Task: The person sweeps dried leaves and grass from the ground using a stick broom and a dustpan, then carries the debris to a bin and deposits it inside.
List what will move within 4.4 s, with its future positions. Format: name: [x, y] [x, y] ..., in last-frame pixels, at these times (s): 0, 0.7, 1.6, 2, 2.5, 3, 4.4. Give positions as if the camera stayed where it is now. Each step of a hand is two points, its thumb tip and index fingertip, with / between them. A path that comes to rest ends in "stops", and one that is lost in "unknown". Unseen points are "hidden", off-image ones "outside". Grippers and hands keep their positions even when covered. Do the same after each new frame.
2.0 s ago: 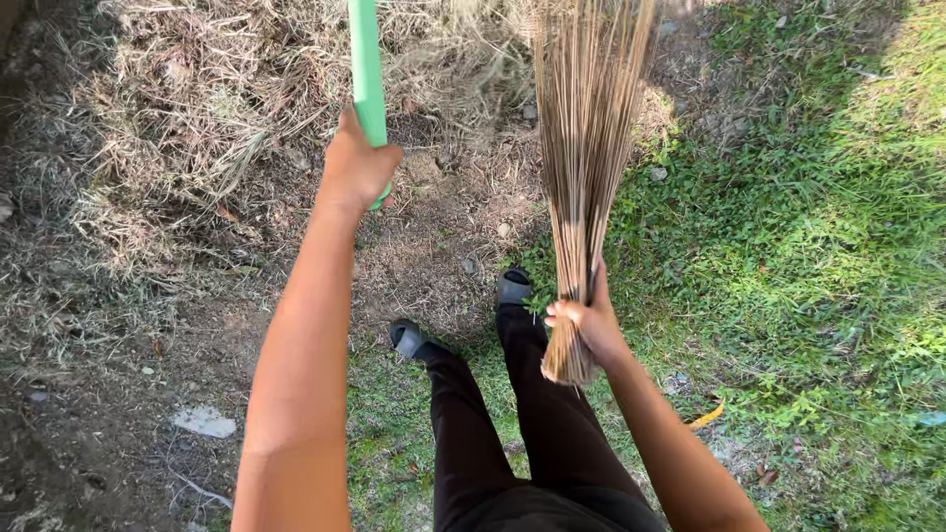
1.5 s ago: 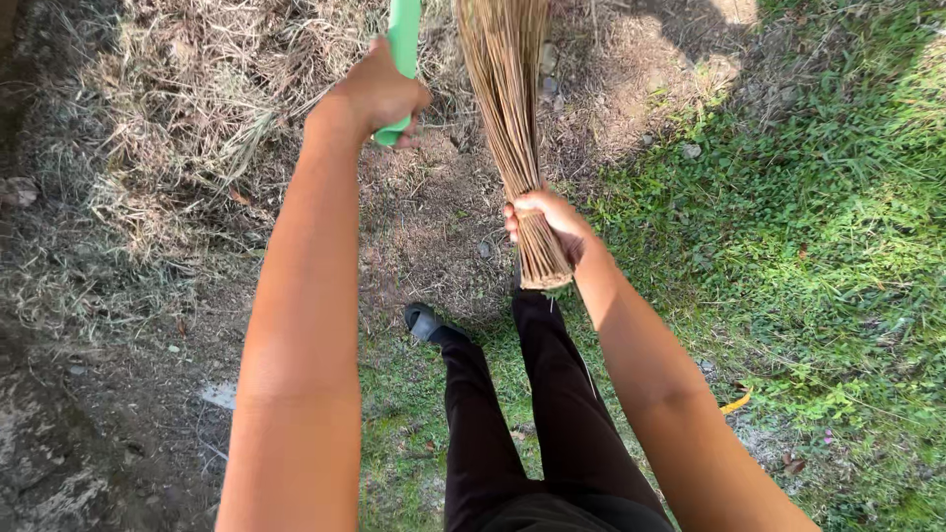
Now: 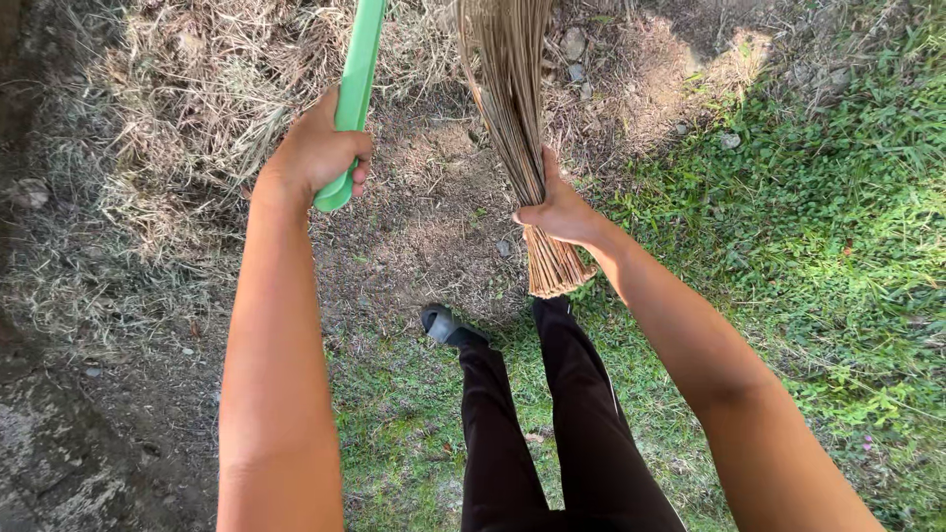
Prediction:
brown stick broom: [511, 81] [657, 152] [462, 126] [397, 158] [252, 258] [515, 151] [409, 184]
green long-handled dustpan: [367, 30] [364, 39] [364, 107] [327, 167] [241, 318] [257, 308] [212, 273]
clump of dried grass: [281, 66] [281, 66] [281, 66] [281, 66] [101, 223] [296, 111] [296, 111]
left hand: [363, 150]/[362, 96] [376, 151]/[374, 118] [357, 238]/[355, 180] [334, 310]/[327, 259] [277, 408]/[272, 387] [272, 359]/[276, 357] [231, 314]/[237, 314]
right hand: [520, 213]/[550, 141] [623, 377]/[670, 300] [499, 238]/[515, 163] [451, 285]/[458, 210] [376, 355]/[360, 282] [514, 266]/[531, 245] [461, 335]/[475, 275]

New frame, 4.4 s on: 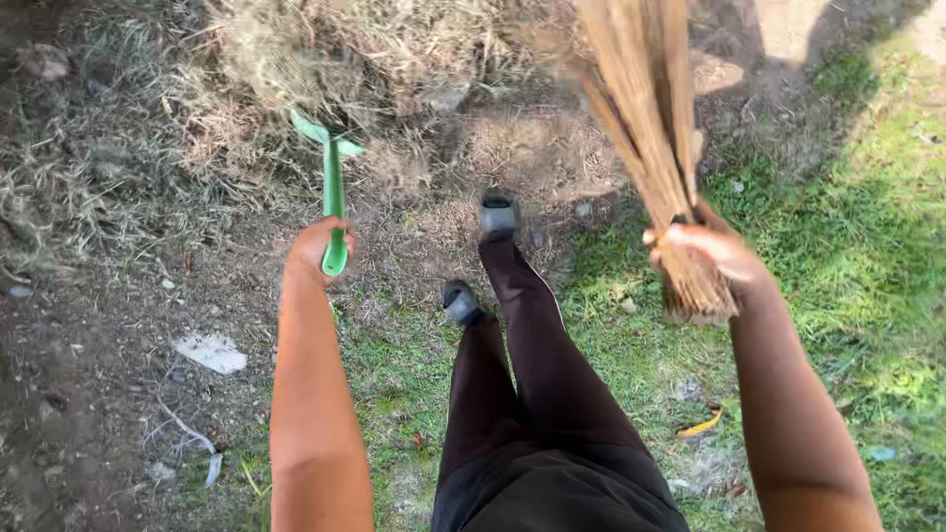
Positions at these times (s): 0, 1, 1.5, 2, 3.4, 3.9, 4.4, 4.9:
brown stick broom: [647, 111] outside outside outside [487, 68] [334, 187] [474, 51] [369, 132]
green long-handled dustpan: [333, 174] [324, 117] [329, 121] [320, 127] [246, 157] [278, 192] [288, 119] [310, 144]
clump of dried grass: [347, 59] [347, 59] [347, 59] [347, 59] [347, 59] [200, 80] [274, 30] [272, 32]
left hand: [338, 220]/[341, 222] [353, 161]/[356, 168] [356, 160]/[358, 167] [341, 170]/[345, 179] [279, 196]/[287, 196] [306, 251]/[301, 247] [328, 163]/[328, 167] [347, 213]/[341, 206]
right hand: [667, 234]/[657, 200] outside/[528, 6] outside [698, 23]/outside [559, 232]/[568, 132] [406, 313]/[404, 236] [498, 217]/[518, 147] [421, 269]/[434, 194]

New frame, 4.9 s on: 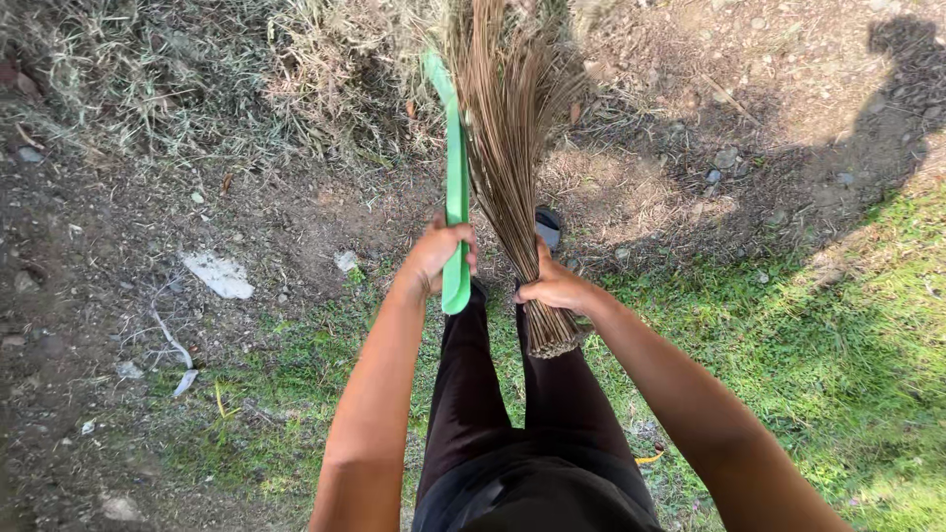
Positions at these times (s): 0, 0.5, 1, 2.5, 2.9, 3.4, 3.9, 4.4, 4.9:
brown stick broom: [506, 155] [459, 212] [483, 299] outside outside outside outside outside outside
green long-handled dustpan: [455, 155] [405, 233] [439, 382] outside outside outside outside outside outside
clump of dried grass: [458, 37] [330, 88] [296, 236] hidden outside outside outside outside outside
left hand: [471, 232]/[462, 220] [440, 344]/[423, 296] [501, 444]/[480, 407] outside outside outside outside outside outside
right hand: [517, 300]/[543, 230] [502, 380]/[527, 300] [577, 426]/[579, 335] outside outside outside outside outside outside

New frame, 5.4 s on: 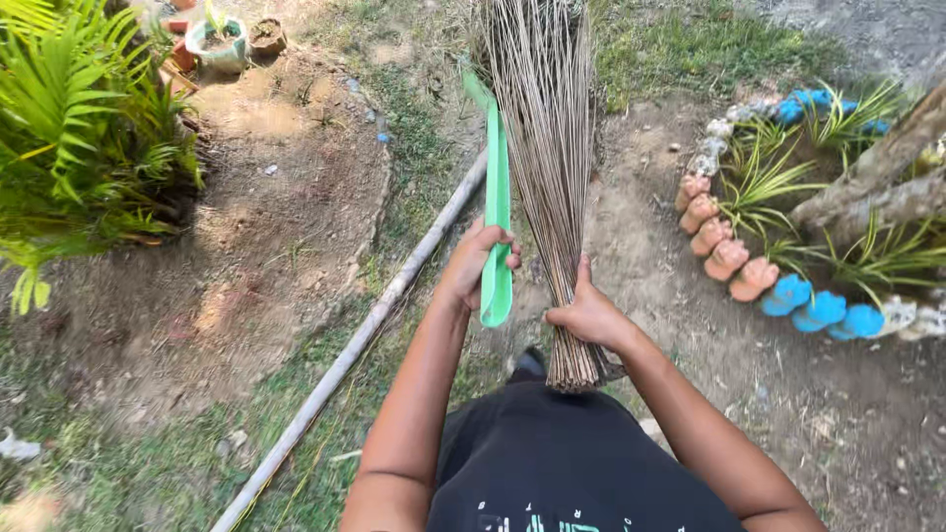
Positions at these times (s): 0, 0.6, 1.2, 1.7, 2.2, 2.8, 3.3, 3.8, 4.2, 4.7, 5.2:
brown stick broom: [547, 155] outside outside outside outside outside outside outside outside outside outside
green long-handled dustpan: [497, 166] outside outside outside outside outside outside outside outside outside outside
clump of dried grass: [461, 37] outside hidden hidden hidden hidden hidden outside outside outside outside
left hand: [505, 244]/[504, 231] [544, 2]/[543, 2] outside outside outside outside outside outside outside outside outside
right hand: [553, 318]/[600, 258] [567, 82]/[608, 48] outside outside outside outside outside outside outside outside outside

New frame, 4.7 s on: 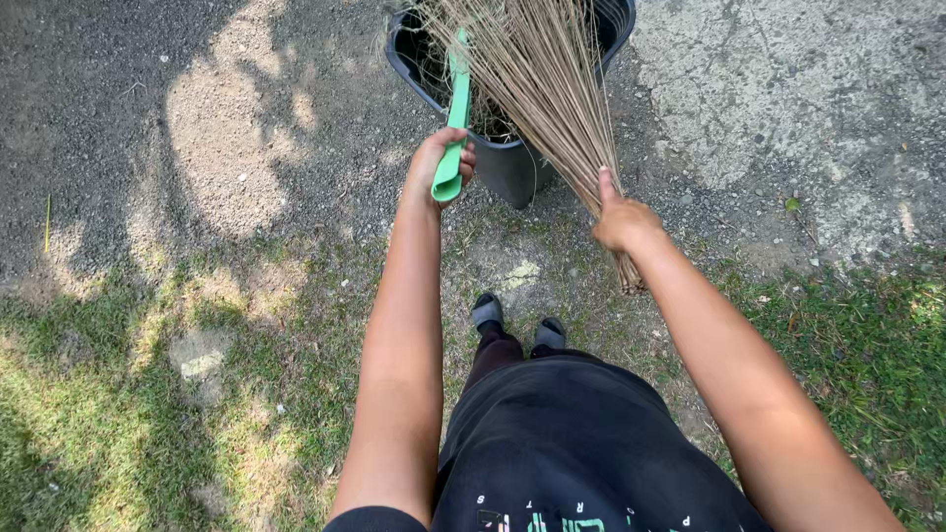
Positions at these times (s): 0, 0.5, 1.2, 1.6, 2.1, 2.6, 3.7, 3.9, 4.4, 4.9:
brown stick broom: [556, 103] [620, 115] [729, 133] [618, 49] [537, 71] [583, 106] [665, 180] [658, 184] [627, 181] [652, 197]
green long-handled dustpan: [460, 92] [435, 50] [486, 77] [482, 60] [481, 89] [476, 76] [460, 78] [433, 54] [467, 101] [434, 95]
clump of dried grass: [480, 44] [480, 76] stops
left hand: [459, 126]/[464, 130] [465, 118]/[447, 105] [495, 158]/[480, 142] [501, 154]/[468, 121] [495, 208]/[476, 165] [500, 185]/[478, 163] [463, 169]/[455, 124] [433, 154]/[410, 114] [444, 231]/[423, 177] [440, 205]/[422, 168]
right hand: [596, 232]/[610, 170] [648, 250]/[667, 183] [750, 284]/[790, 210] [641, 181]/[674, 108] [572, 208]/[593, 158] [605, 255]/[641, 193] [707, 352]/[730, 273] [686, 357]/[714, 278] [645, 332]/[684, 261] [663, 359]/[704, 286]

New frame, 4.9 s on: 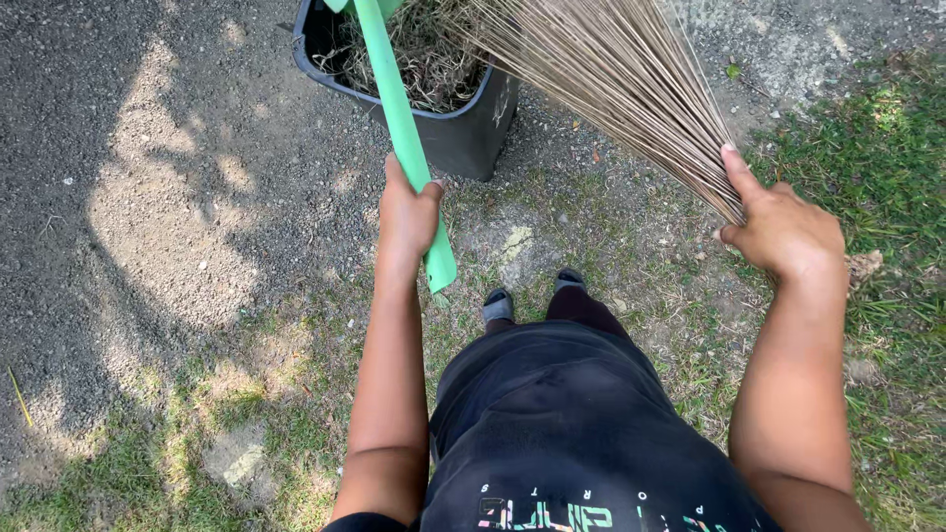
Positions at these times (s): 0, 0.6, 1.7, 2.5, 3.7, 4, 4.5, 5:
brown stick broom: [643, 89] [769, 156] outside outside outside outside outside outside
green long-handled dustpan: [386, 74] outside outside outside outside outside outside outside
left hand: [437, 186]/[401, 157] [568, 155]/[546, 84] outside outside outside outside outside outside
right hand: [719, 241]/[730, 153] [721, 306]/[779, 269] outside outside outside outside outside outside

